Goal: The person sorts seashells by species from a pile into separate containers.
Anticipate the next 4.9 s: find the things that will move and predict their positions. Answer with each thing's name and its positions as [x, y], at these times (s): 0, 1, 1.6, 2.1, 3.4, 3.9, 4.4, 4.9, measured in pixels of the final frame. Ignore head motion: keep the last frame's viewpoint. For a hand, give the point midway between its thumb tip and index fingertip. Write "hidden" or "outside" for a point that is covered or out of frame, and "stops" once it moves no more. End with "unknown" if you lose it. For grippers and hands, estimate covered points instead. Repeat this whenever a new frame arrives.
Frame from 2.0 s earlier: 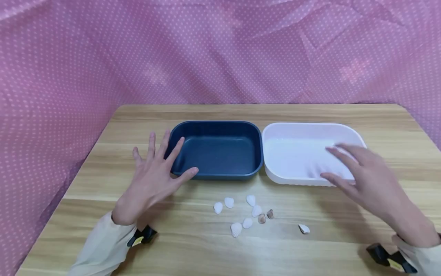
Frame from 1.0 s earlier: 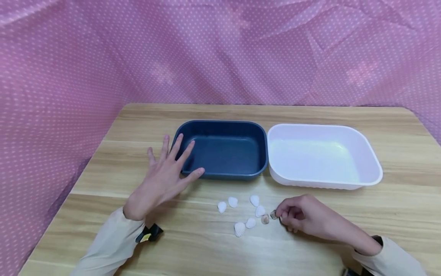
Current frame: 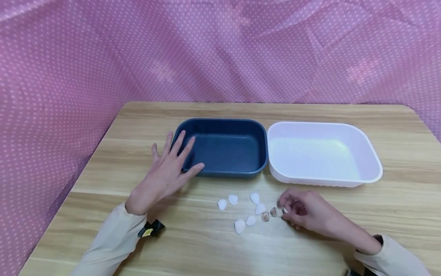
white seashell: [255, 198] [255, 198] [256, 198] [255, 196] [256, 186] [240, 168] [229, 153] [223, 150]
right hand: [279, 213] [251, 197] [252, 199] [252, 196] [252, 186] [238, 171] [226, 154] [219, 150]

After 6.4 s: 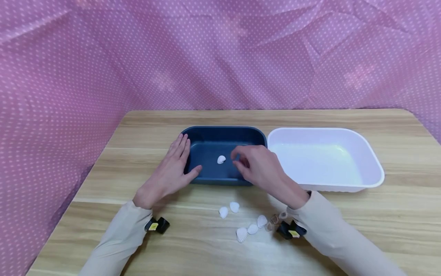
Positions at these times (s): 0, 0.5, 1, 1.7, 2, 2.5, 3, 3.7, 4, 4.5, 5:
right hand: [229, 160] [241, 197] [258, 220] [259, 220] [259, 220] [260, 221] [260, 220] [259, 221] [257, 220] stops

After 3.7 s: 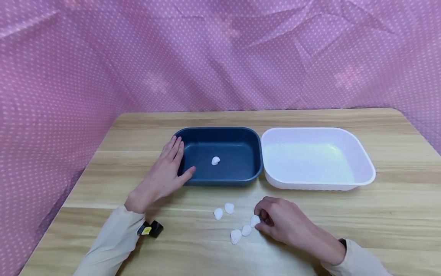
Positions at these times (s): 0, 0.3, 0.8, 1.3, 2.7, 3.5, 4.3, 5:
white seashell: [255, 221] [253, 220] [252, 219] [252, 219] [251, 219] [249, 217] [246, 201] [241, 180]
right hand: [253, 220] [252, 220] [251, 218] [249, 220] [249, 218] [248, 216] [246, 200] [241, 181]

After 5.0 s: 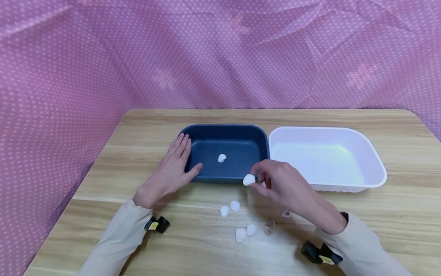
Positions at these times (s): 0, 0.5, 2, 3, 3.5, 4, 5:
white seashell: [249, 179] [240, 169] [233, 157] [232, 157] [233, 159] [231, 160] [230, 160]
right hand: [248, 181] [240, 172] [231, 158] [230, 155] [233, 159] [230, 159] [229, 157]

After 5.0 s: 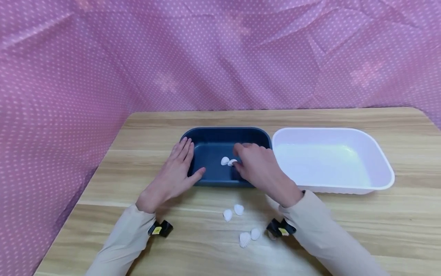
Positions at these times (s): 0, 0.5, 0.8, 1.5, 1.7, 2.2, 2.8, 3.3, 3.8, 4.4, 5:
white seashell: [238, 209] [238, 209] [238, 209] [240, 210] [241, 212] [242, 211] [243, 210] [241, 208] [238, 208] [233, 209] [229, 202]
right hand: [231, 160] [234, 204] [233, 211] [238, 210] [239, 213] [241, 212] [241, 211] [240, 208] [237, 207] [231, 209] [229, 202]

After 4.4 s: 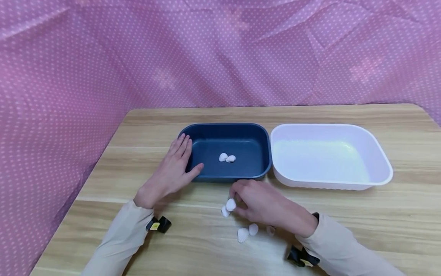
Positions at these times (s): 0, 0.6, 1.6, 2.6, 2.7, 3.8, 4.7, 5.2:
white seashell: [231, 205] [227, 198] [232, 154] [229, 150] stops
right hand: [229, 205] [227, 197] [231, 156] [228, 148] [227, 149] [227, 175] [247, 227] [246, 224]

